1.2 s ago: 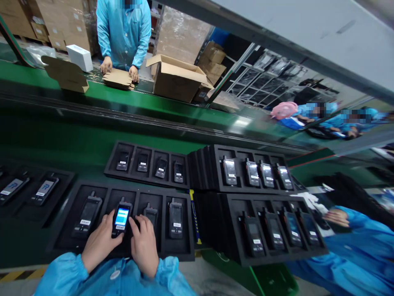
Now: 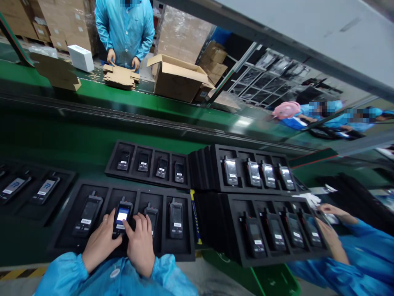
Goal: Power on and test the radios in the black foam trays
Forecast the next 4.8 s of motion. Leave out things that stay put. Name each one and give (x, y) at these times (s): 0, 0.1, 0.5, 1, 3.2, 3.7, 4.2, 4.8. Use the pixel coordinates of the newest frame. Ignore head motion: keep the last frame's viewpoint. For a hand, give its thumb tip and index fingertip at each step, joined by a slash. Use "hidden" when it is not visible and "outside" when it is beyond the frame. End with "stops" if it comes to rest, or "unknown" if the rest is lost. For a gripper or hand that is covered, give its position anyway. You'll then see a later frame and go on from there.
black foam tray with four radios: (130, 218) (130, 218) (130, 218) (134, 228) (133, 217) stops
left hand: (117, 231)/(114, 211) (118, 231)/(114, 210) (122, 233)/(110, 215) (130, 246)/(121, 232) (100, 172)/(100, 169) (88, 227)/(80, 213) (84, 222)/(79, 212) (84, 222)/(78, 212)
right hand: (133, 235)/(123, 219) (135, 234)/(125, 217) (181, 234)/(184, 218) (182, 245)/(187, 228) (189, 178)/(189, 178) (125, 231)/(116, 222) (130, 240)/(121, 229) (127, 238)/(119, 230)

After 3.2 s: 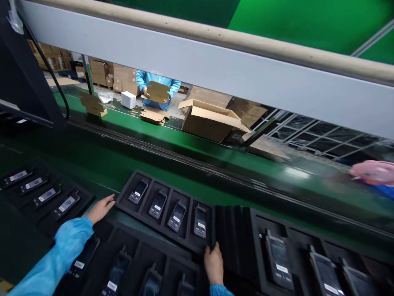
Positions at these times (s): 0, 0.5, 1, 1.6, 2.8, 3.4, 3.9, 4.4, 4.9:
left hand: (111, 202)/(112, 198) (80, 267)/(79, 244) (79, 259)/(79, 242) (78, 258)/(78, 241) (79, 259)/(77, 242) (89, 237)/(88, 225) (86, 240)/(86, 226) (86, 244)/(86, 226) (119, 295)/(123, 267)
right hand: (207, 243)/(208, 241) (113, 295)/(107, 275) outside/(110, 288) outside/(108, 289) outside/(109, 289) (122, 282)/(122, 260) (119, 292)/(117, 272) (118, 292)/(118, 271) outside

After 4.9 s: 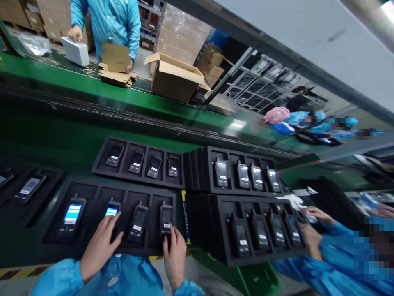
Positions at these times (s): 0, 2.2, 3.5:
right hand: (169, 237)/(170, 223) (176, 243)/(171, 229) (177, 237)/(170, 223)

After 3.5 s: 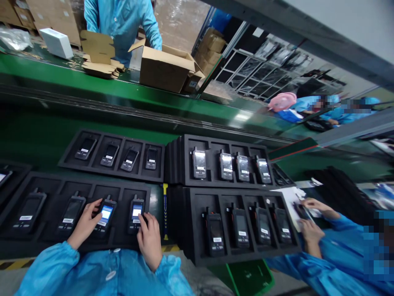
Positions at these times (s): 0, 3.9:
black foam tray with four radios: (116, 155) (125, 156)
left hand: (101, 211)/(101, 200) (71, 153)/(70, 154)
right hand: (144, 230)/(138, 215) (166, 167)/(168, 163)

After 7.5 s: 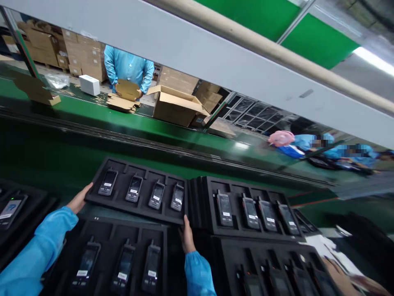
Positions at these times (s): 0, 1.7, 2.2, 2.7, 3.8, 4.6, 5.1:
left hand: (93, 183)/(99, 185) (88, 192)/(92, 197) (48, 256)/(40, 248) (44, 270)/(36, 251) (43, 267)/(33, 248) (43, 266)/(34, 247) (47, 246)/(44, 236)
right hand: (186, 215)/(181, 214) (186, 216)/(183, 216) (135, 255)/(134, 243) (89, 275)/(88, 250) (86, 278)/(89, 257) (85, 279)/(90, 254) (89, 251)/(92, 237)

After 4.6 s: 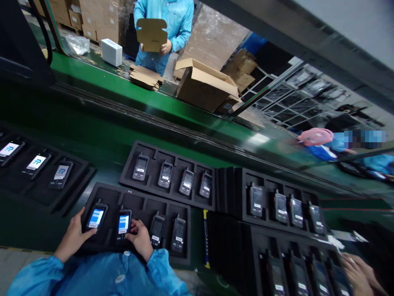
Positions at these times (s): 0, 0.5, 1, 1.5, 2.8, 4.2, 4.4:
left hand: (94, 225)/(81, 208) (93, 210)/(87, 201) (96, 210)/(87, 201) (92, 217)/(84, 203) (154, 240)/(146, 220) stops
right hand: (126, 239)/(127, 221) (128, 219)/(128, 208) (131, 225)/(129, 208) (126, 228)/(129, 208) (181, 247)/(180, 234) stops

